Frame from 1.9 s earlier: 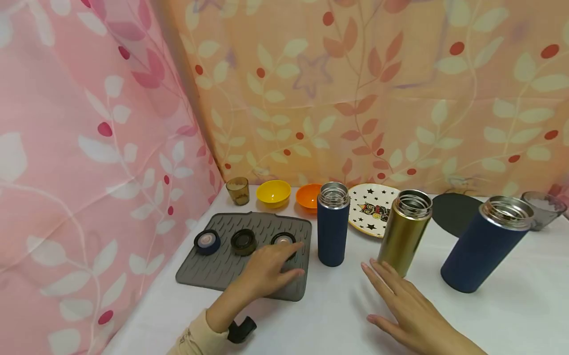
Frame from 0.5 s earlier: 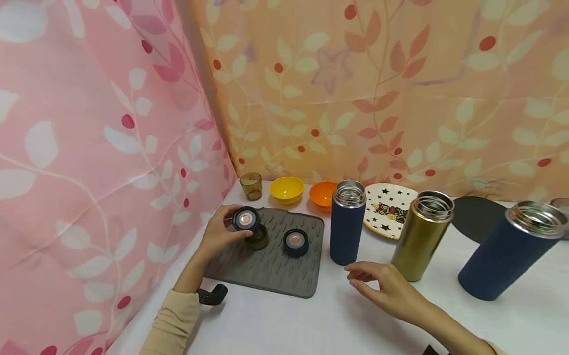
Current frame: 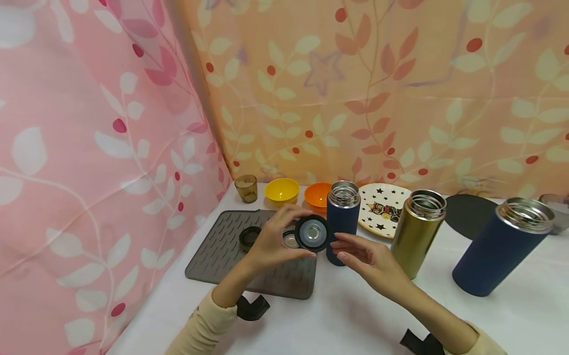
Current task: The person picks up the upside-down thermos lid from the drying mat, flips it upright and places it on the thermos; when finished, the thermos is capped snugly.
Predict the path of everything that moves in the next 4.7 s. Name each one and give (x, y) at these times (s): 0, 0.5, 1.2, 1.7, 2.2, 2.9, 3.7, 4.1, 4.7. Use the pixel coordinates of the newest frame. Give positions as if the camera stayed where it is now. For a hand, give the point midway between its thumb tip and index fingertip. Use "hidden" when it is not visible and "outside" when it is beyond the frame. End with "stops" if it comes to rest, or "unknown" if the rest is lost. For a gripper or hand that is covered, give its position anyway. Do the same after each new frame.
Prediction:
navy thermos lid with black top: (312, 233) (332, 238) (340, 233) (325, 202) (343, 185) (346, 189) stops
left hand: (313, 236) (318, 229) (325, 232) (317, 203) (335, 183) (339, 186) (338, 183) (343, 185) (337, 183)
right hand: (336, 247) (343, 237) (348, 231) (360, 220) (346, 211) stops

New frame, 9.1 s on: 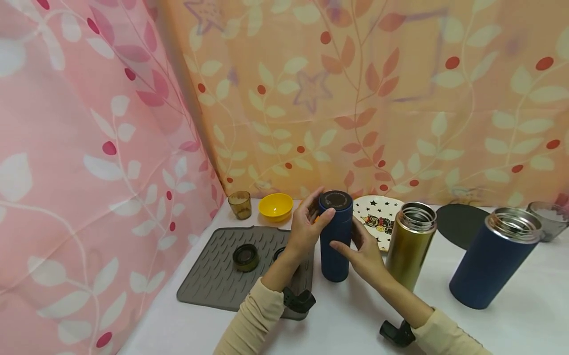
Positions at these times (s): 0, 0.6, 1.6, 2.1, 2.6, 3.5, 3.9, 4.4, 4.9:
gold thermos lid: (245, 257) (245, 257) (245, 257) (245, 257) (245, 257) (245, 257) (248, 254) (286, 238) (346, 243)
left hand: (330, 198) (333, 200) (330, 201) (330, 201) (313, 204) (246, 255) (247, 251) (288, 240) (342, 239)
right hand: (337, 227) (337, 227) (338, 227) (339, 227) (340, 228) (340, 227) (341, 226) (359, 233) (362, 237)

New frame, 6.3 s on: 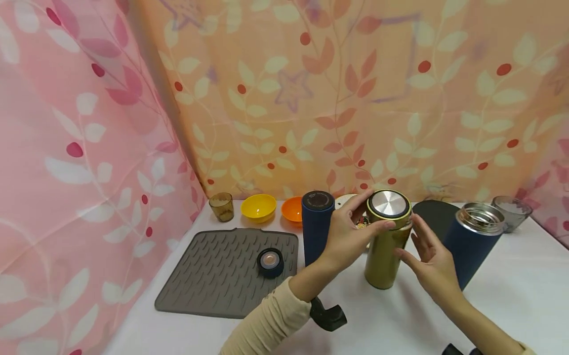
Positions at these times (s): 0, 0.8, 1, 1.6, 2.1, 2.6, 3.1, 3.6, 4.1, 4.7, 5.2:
left hand: (383, 205) (398, 204) (395, 202) stops

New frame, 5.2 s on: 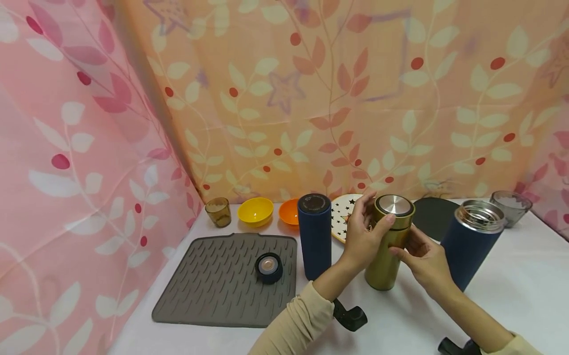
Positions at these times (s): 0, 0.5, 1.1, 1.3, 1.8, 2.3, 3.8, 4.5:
left hand: (389, 204) (387, 203) (391, 205) (394, 204) (392, 206) (392, 205) (386, 211) (267, 246)

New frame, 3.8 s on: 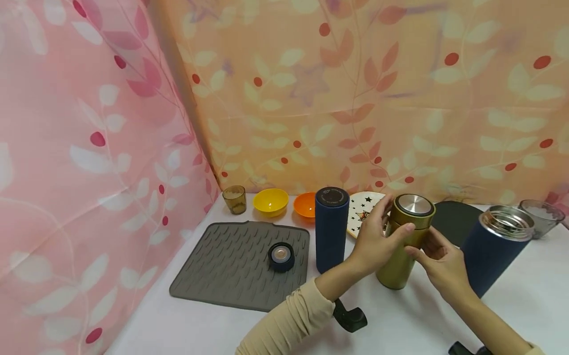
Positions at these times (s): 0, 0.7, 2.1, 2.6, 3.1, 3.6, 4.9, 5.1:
navy thermos lid with steel top: (281, 256) (281, 256) (356, 242) (360, 239) (370, 242) (430, 223) (513, 215) (513, 215)
left hand: (405, 210) (280, 237) (349, 240) (348, 240) (366, 241) (424, 220) (519, 211) (518, 211)
right hand: (414, 234) (413, 234) (371, 238) (377, 233) (385, 242) (529, 238) (501, 250) (500, 249)

